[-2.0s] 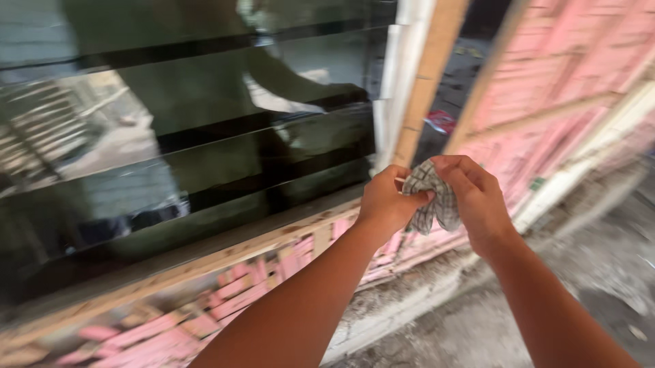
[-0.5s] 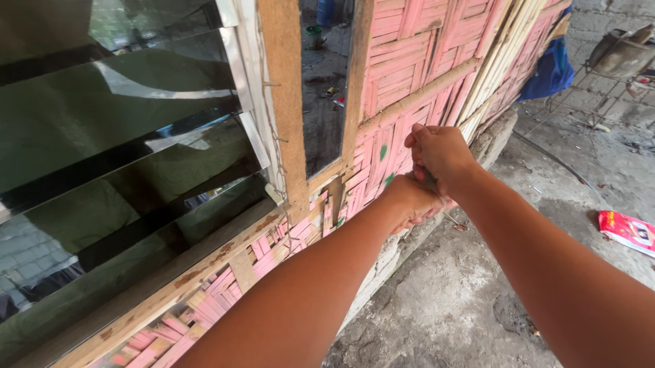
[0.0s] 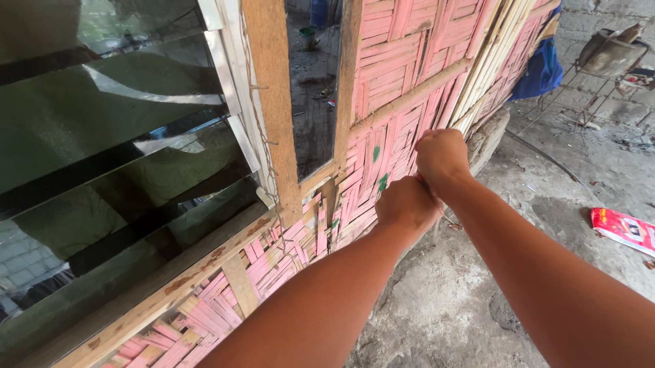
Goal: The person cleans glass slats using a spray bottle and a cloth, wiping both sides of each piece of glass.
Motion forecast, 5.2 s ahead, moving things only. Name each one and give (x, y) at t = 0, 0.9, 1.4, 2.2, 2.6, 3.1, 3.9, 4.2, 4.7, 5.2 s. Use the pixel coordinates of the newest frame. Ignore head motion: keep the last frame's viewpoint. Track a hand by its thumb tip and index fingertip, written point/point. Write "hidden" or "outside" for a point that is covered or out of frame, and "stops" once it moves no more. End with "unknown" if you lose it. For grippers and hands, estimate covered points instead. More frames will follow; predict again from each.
grey checked cloth: (385, 196) (310, 220) (251, 240) (187, 261) (166, 271) (202, 243) (177, 264) (233, 221) (180, 265) (197, 247)
left hand: (441, 190)/(428, 200) (299, 212)/(268, 201) (222, 249)/(207, 234) (140, 310)/(117, 302) outside/(70, 336) outside/(72, 338) outside/(67, 343) stops
right hand: (429, 135)/(420, 150) (320, 210)/(313, 195) (271, 221)/(261, 215) (204, 269)/(197, 249) (154, 293)/(169, 254) (174, 258)/(201, 228) (161, 287)/(183, 242) (215, 230)/(242, 195) (164, 285)/(184, 240) (179, 269)/(201, 225)

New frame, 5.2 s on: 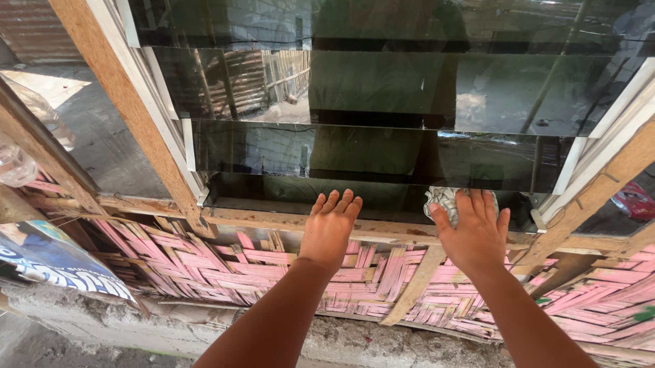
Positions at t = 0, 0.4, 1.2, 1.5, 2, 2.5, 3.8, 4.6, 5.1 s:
grey checked cloth: (450, 203) (487, 207) (429, 201) (383, 199) (390, 206) (311, 198) (220, 188) (215, 187) (204, 193)
left hand: (339, 226)/(355, 197) (341, 226)/(357, 197) (338, 227)/(354, 196) (342, 223)/(354, 196) (415, 230)/(425, 201) (340, 206)/(329, 186) (255, 197)/(249, 178) (254, 181)/(243, 174) (253, 181)/(239, 185)
right hand: (435, 207)/(460, 191) (465, 201)/(496, 193) (416, 202)/(444, 190) (363, 208)/(388, 187) (443, 243)/(436, 192) (437, 228)/(436, 199) (366, 221)/(351, 198) stops

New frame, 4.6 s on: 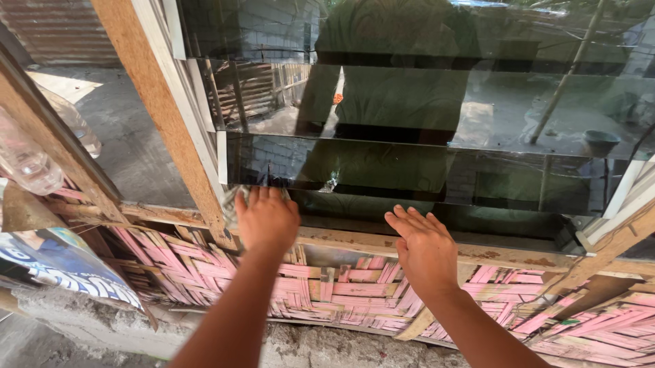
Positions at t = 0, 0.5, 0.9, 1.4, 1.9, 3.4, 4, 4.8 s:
grey checked cloth: (246, 201) (234, 207) (272, 213) (306, 214) (350, 218) (426, 222) (439, 221) (414, 223)
left hand: (286, 197)/(272, 188) (284, 196)/(268, 199) (309, 212)/(297, 193) (354, 218)/(341, 197) (351, 219)/(361, 202) (315, 238)/(321, 203) stops
right hand: (405, 239)/(390, 216) (406, 239)/(391, 216) (404, 240)/(390, 216) (408, 240)/(392, 216) (370, 235)/(363, 200) (418, 224)/(442, 203) (433, 228)/(454, 206) (411, 227)/(430, 206)

